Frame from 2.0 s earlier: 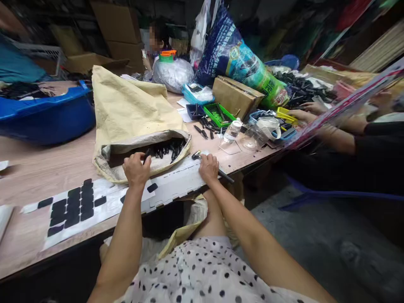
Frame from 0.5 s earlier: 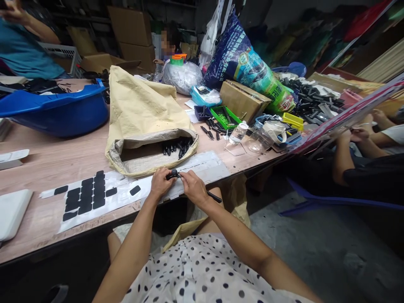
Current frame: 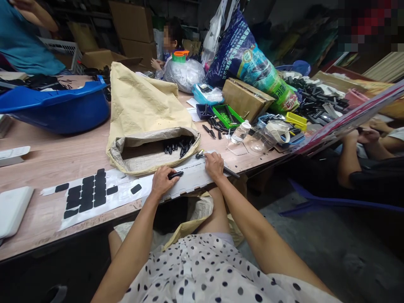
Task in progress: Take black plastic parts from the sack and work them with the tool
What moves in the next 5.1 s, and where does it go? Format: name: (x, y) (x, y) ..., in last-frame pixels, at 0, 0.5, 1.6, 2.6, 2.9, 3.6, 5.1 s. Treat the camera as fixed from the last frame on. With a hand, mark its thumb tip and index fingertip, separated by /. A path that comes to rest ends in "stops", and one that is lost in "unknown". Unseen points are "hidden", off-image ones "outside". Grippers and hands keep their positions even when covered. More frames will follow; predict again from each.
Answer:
small hammer-like tool with black handle: (218, 165) (217, 165) (216, 165) (203, 182) (203, 184) (215, 165) (214, 165)
black plastic part: (175, 175) (179, 213) hidden hidden hidden hidden hidden
black plastic part: hidden hidden (161, 149) (175, 174) (175, 174) (176, 175) hidden
left hand: (176, 177)/(175, 174) (179, 213)/(181, 212) (164, 152)/(161, 153) (176, 176)/(177, 173) (176, 176)/(177, 173) (176, 177)/(176, 173) (168, 154)/(166, 153)
right hand: (206, 159)/(203, 155) (206, 158)/(203, 154) (204, 157)/(203, 155) (189, 173)/(185, 168) (189, 175)/(184, 170) (204, 160)/(201, 157) (202, 159)/(200, 156)

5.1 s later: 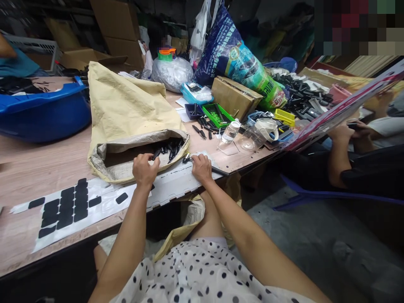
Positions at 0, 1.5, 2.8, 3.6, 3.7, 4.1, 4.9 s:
small hammer-like tool with black handle: (206, 167) (191, 187) (210, 170) (210, 170) (210, 170) (209, 169) (196, 184)
black plastic part: (155, 155) (166, 178) hidden hidden hidden hidden hidden
black plastic part: hidden hidden hidden (154, 148) (157, 169) (167, 180) (168, 178)
left hand: (157, 158)/(154, 158) (165, 181)/(166, 178) (171, 226)/(174, 221) (156, 152)/(153, 156) (161, 167)/(159, 168) (168, 183)/(166, 179) (167, 181)/(168, 177)
right hand: (193, 161)/(191, 158) (176, 179)/(171, 173) (198, 163)/(196, 159) (197, 163)/(195, 159) (197, 163)/(196, 159) (197, 163)/(196, 159) (183, 177)/(177, 172)

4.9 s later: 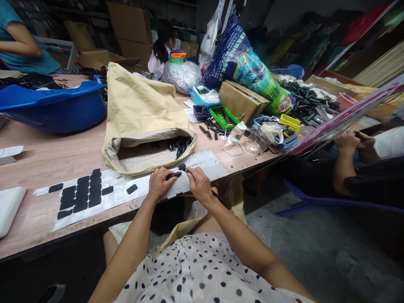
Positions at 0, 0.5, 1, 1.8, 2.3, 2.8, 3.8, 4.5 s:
small hammer-like tool with black handle: (201, 181) (196, 187) (219, 167) (217, 164) (217, 164) (217, 165) (207, 177) (197, 187)
black plastic part: (174, 174) (170, 175) (173, 176) (181, 211) hidden hidden hidden hidden
black plastic part: hidden hidden hidden hidden hidden (169, 148) (176, 173) (172, 174)
left hand: (173, 177)/(174, 174) (173, 177)/(173, 177) (174, 178)/(173, 175) (182, 210)/(182, 209) (177, 163)/(177, 164) (169, 150)/(167, 151) (174, 176)/(175, 173) (174, 176)/(174, 176)
right hand: (188, 174)/(183, 169) (180, 178)/(176, 174) (208, 159)/(205, 156) (206, 157)/(205, 153) (207, 156)/(205, 154) (206, 156)/(205, 154) (198, 166)/(193, 162) (180, 177)/(176, 174)

